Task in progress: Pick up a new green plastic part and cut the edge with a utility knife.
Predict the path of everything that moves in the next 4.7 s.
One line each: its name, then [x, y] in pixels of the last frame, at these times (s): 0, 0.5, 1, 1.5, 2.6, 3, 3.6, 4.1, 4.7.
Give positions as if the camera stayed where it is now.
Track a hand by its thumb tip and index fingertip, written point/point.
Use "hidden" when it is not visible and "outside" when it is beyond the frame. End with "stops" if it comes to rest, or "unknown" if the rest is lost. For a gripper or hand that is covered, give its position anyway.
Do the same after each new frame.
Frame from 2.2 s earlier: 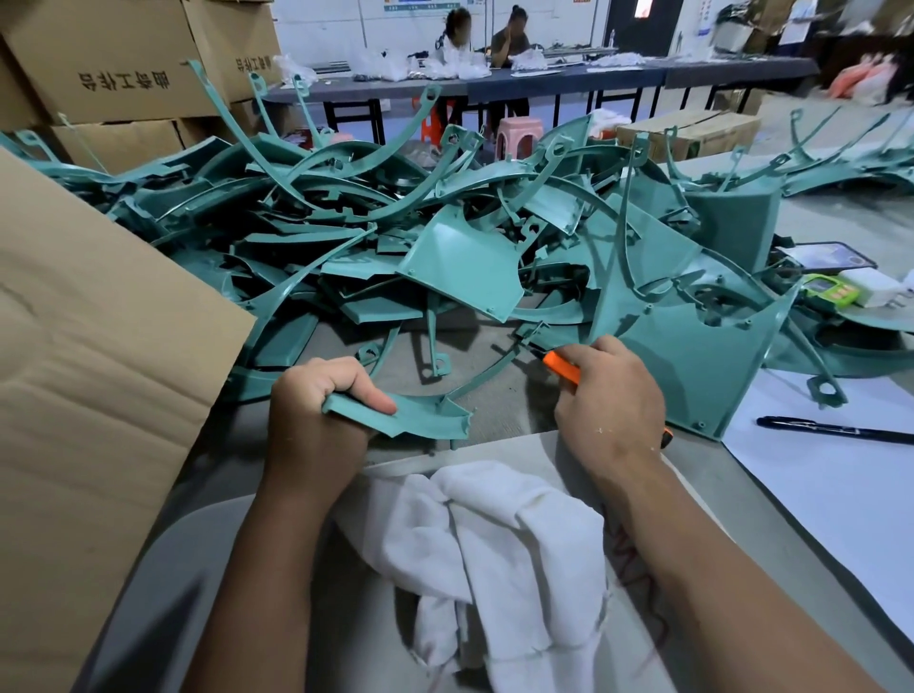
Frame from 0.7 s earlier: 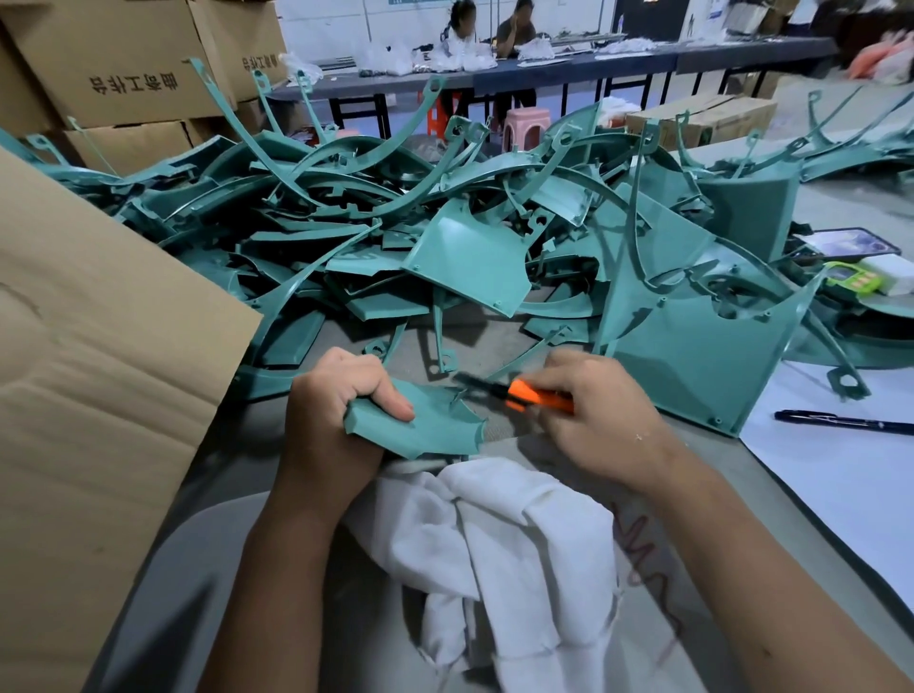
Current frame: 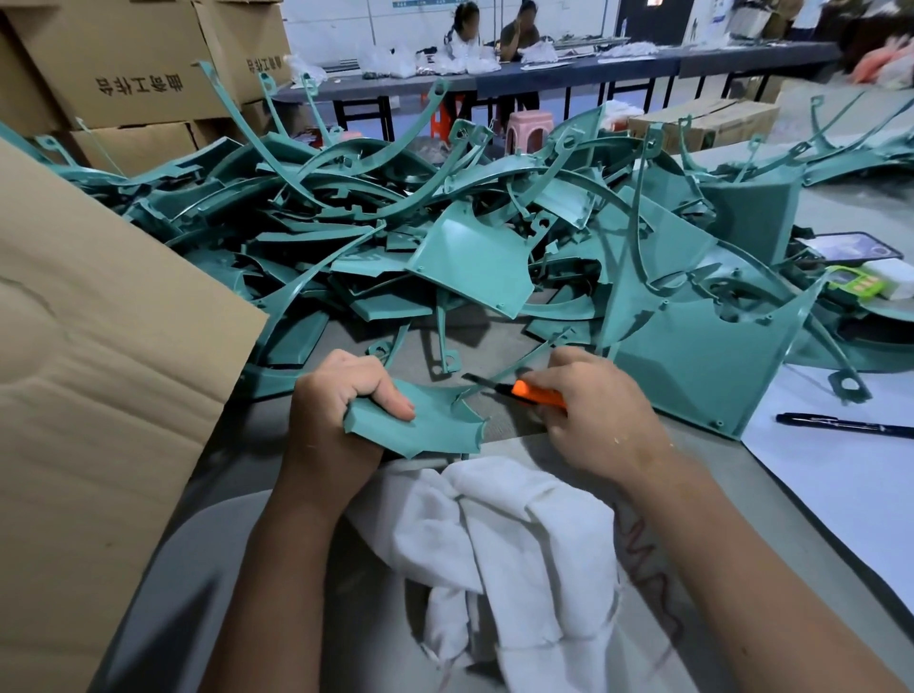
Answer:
green plastic part with long curved arm: [431, 421] [431, 421] [429, 425] [412, 419] [408, 402] [404, 393] stops
orange utility knife: [546, 396] [531, 408] [537, 412] [535, 398] [554, 371] [546, 352] [532, 388] stops
left hand: [402, 408]/[404, 419] [399, 410]/[405, 419] [403, 409]/[400, 423] [378, 415]/[391, 394] [361, 408]/[382, 401] [350, 402]/[381, 388] [350, 406]/[382, 389] [350, 399]/[385, 385] [357, 391]/[391, 382]
right hand: [540, 399]/[517, 397] [521, 414]/[495, 394] [525, 424]/[506, 419] [531, 412]/[496, 402] [547, 381]/[524, 367] [547, 360]/[521, 318] [523, 390]/[497, 358] stops

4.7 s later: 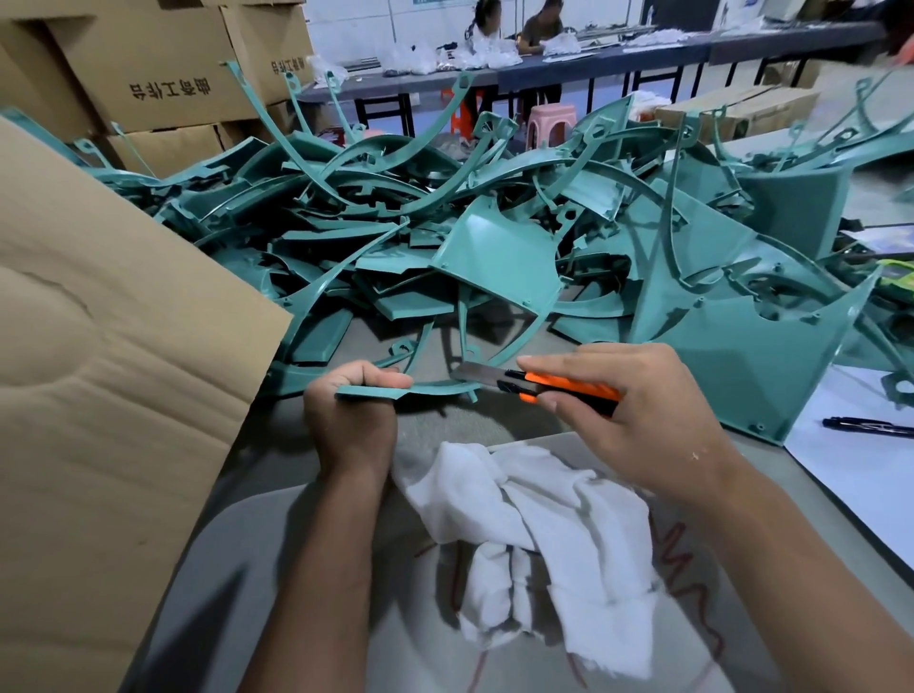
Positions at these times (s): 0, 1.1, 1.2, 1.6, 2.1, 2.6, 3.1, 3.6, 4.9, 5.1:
green plastic part with long curved arm: [431, 389] [427, 376] [426, 376] [429, 352] [430, 323] [480, 337] [495, 332] [503, 342] [479, 389] [475, 397]
orange utility knife: [564, 389] [557, 384] [547, 384] [729, 283] [585, 336] [551, 363] [550, 364] [555, 360] [580, 363] [607, 343]
left hand: [380, 390]/[414, 381] [363, 392]/[392, 387] [376, 398]/[401, 392] [409, 377]/[414, 350] [414, 341]/[411, 324] [436, 371]/[457, 331] [475, 363]/[479, 370] [482, 371]/[488, 382] unknown
right hand: [545, 389]/[526, 356] [535, 392]/[523, 353] [529, 385]/[522, 343] [727, 285]/[718, 265] [570, 331]/[583, 372] [532, 358]/[555, 394] [531, 355]/[553, 383] [537, 351]/[563, 386] [528, 395]/[514, 324] [541, 359]/[557, 347]

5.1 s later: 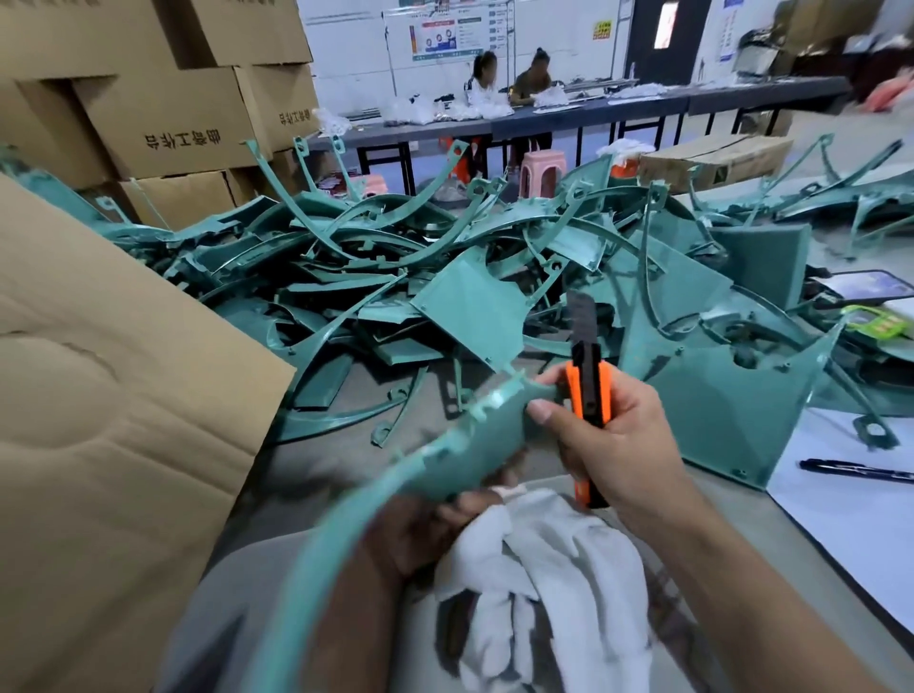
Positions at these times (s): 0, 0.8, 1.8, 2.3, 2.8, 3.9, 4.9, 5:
green plastic part with long curved arm: [468, 446] [433, 417] [426, 428] [450, 388] [452, 363] [470, 373] [486, 370] [492, 368]
orange utility knife: [588, 396] [571, 409] [561, 424] [592, 389] [578, 404] [612, 374] [517, 426] [528, 422]
left hand: [468, 411]/[522, 443] [407, 415]/[399, 417] [406, 435]/[407, 429] [414, 395]/[399, 382] [406, 385]/[395, 376] [422, 425]/[428, 404] [441, 425]/[447, 412] [443, 425]/[449, 411]
right hand: [528, 411]/[543, 399] [566, 390]/[592, 440] [556, 406]/[590, 458] [578, 378]/[591, 419] [563, 391]/[561, 413] [602, 372]/[600, 395] [506, 425]/[504, 420] [518, 416]/[511, 415]

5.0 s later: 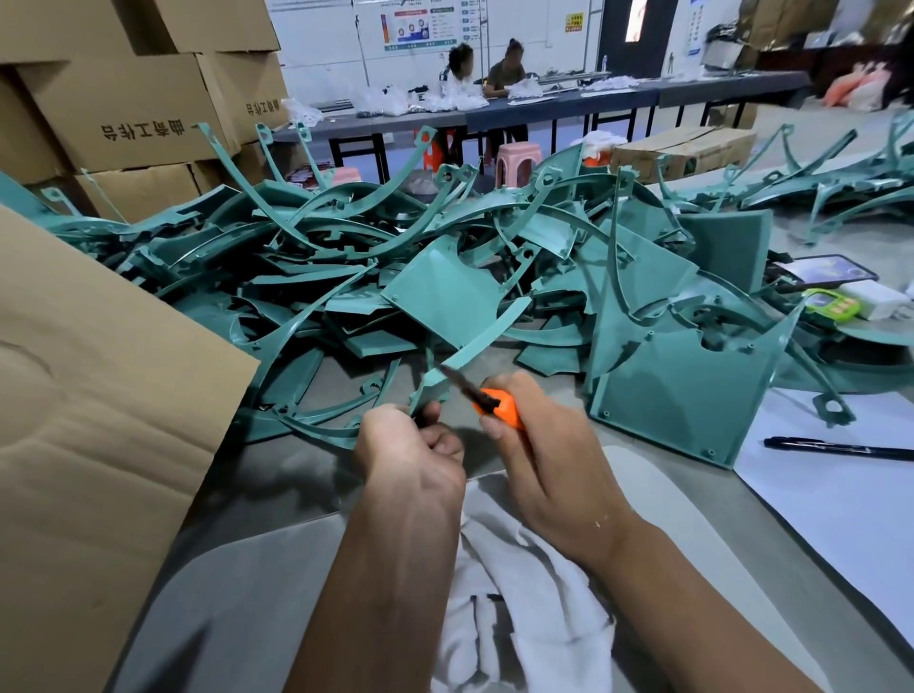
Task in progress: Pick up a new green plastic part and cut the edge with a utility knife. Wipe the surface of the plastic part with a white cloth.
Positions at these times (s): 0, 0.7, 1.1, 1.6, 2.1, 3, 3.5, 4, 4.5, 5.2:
green plastic part with long curved arm: [464, 356] [460, 350] [462, 349] [464, 350] [451, 355] [488, 359] [409, 393] [395, 380] [388, 386] [429, 381]
orange utility knife: [500, 409] [497, 399] [502, 403] [486, 421] [505, 420] [599, 379] [567, 384] [504, 410] [492, 412] [511, 398]
left hand: [416, 415]/[421, 401] [430, 407]/[430, 393] [431, 408]/[427, 399] [426, 408]/[425, 396] [410, 394]/[411, 388] [478, 376]/[456, 346] [389, 397]/[379, 368] [365, 382]/[365, 364] [354, 387]/[351, 363] [430, 422]/[413, 415]
right hand: [489, 403]/[483, 402] [487, 393]/[488, 393] [495, 400]/[484, 398] [483, 414]/[478, 412] [501, 410]/[499, 420] [554, 352]/[579, 393] [533, 370]/[558, 404] [506, 397]/[507, 415] [496, 395]/[501, 412] [511, 379]/[508, 394]

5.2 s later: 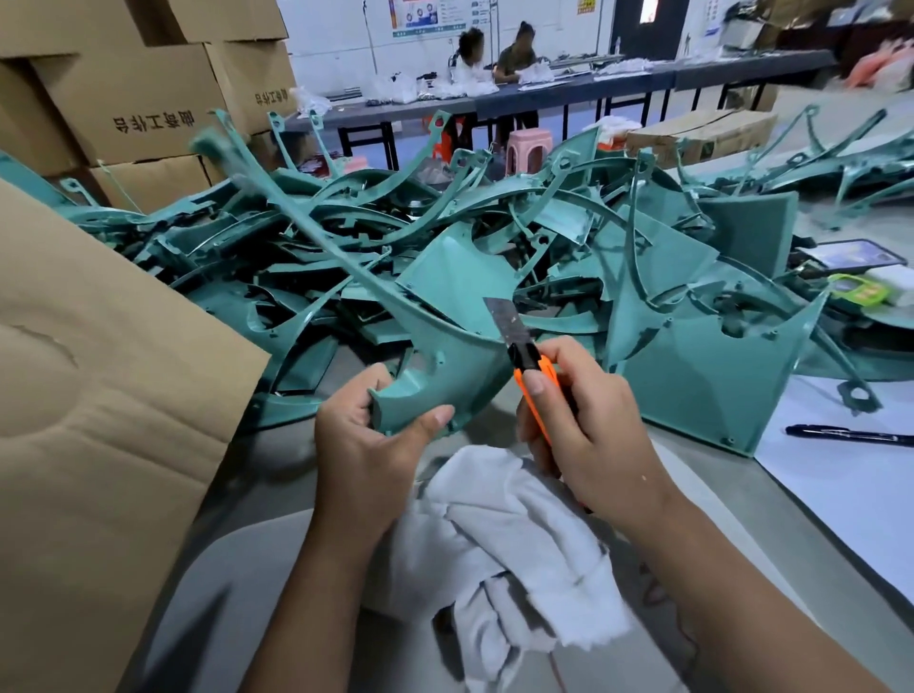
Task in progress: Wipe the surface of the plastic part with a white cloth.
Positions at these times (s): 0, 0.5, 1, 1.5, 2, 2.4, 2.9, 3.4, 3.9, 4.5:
green plastic part with long curved arm: [447, 369] [383, 347] [364, 342] [433, 353] [470, 355] [463, 389] [464, 339] [504, 383] [519, 432] [447, 360]
orange utility knife: [536, 383] [592, 412] [655, 444] stops
white cloth: [500, 550] [500, 550] [500, 461] [498, 398] [559, 363] [634, 324] [550, 356] [620, 334] [668, 317] [576, 355]
left hand: [448, 409]/[431, 402] [380, 375]/[341, 348] [357, 376]/[321, 341] [444, 389]/[413, 357] [485, 398]/[454, 352] [440, 413]/[419, 359] [432, 371]/[404, 351] [493, 422]/[462, 383] [484, 481]/[483, 412] [456, 381]/[447, 357]
right hand: [531, 367]/[527, 382] [502, 441]/[498, 411] [526, 433]/[521, 420] [488, 403]/[489, 377] [558, 345]/[566, 402] [643, 311]/[610, 330] [526, 380]/[531, 360] [583, 345]/[583, 338] [646, 313]/[636, 320] [546, 365]/[540, 357]

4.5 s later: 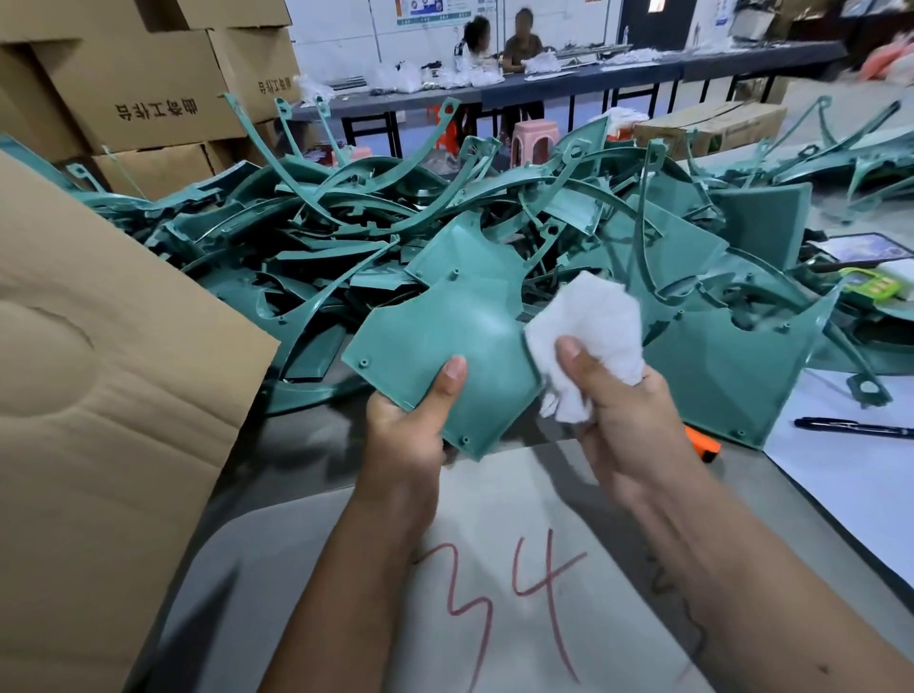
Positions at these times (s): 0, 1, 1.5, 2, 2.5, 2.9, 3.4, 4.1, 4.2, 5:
green plastic part with long curved arm: [457, 346] [475, 372] [485, 411] [444, 410] [372, 424] [498, 463] [530, 392] [499, 416] [503, 415] [438, 383]
white cloth: [588, 340] [566, 333] [556, 357] [531, 401] [653, 377] [536, 376] [611, 326] [558, 349] [569, 340] [526, 367]
left hand: [467, 366]/[458, 343] [437, 364]/[466, 383] [427, 384]/[467, 399] [369, 375]/[402, 398] [349, 370]/[373, 383] [445, 380]/[446, 422] [457, 412]/[480, 330] [472, 392]/[471, 380] [469, 388]/[473, 375] [396, 372]/[415, 357]
right hand: [557, 351]/[550, 343] [558, 331]/[517, 355] [511, 375]/[492, 344] [502, 456]/[468, 418] [620, 341]/[568, 354] [513, 381]/[502, 422] [600, 319]/[576, 374] [532, 370]/[552, 392] [538, 357]/[583, 400] [502, 389]/[503, 404]

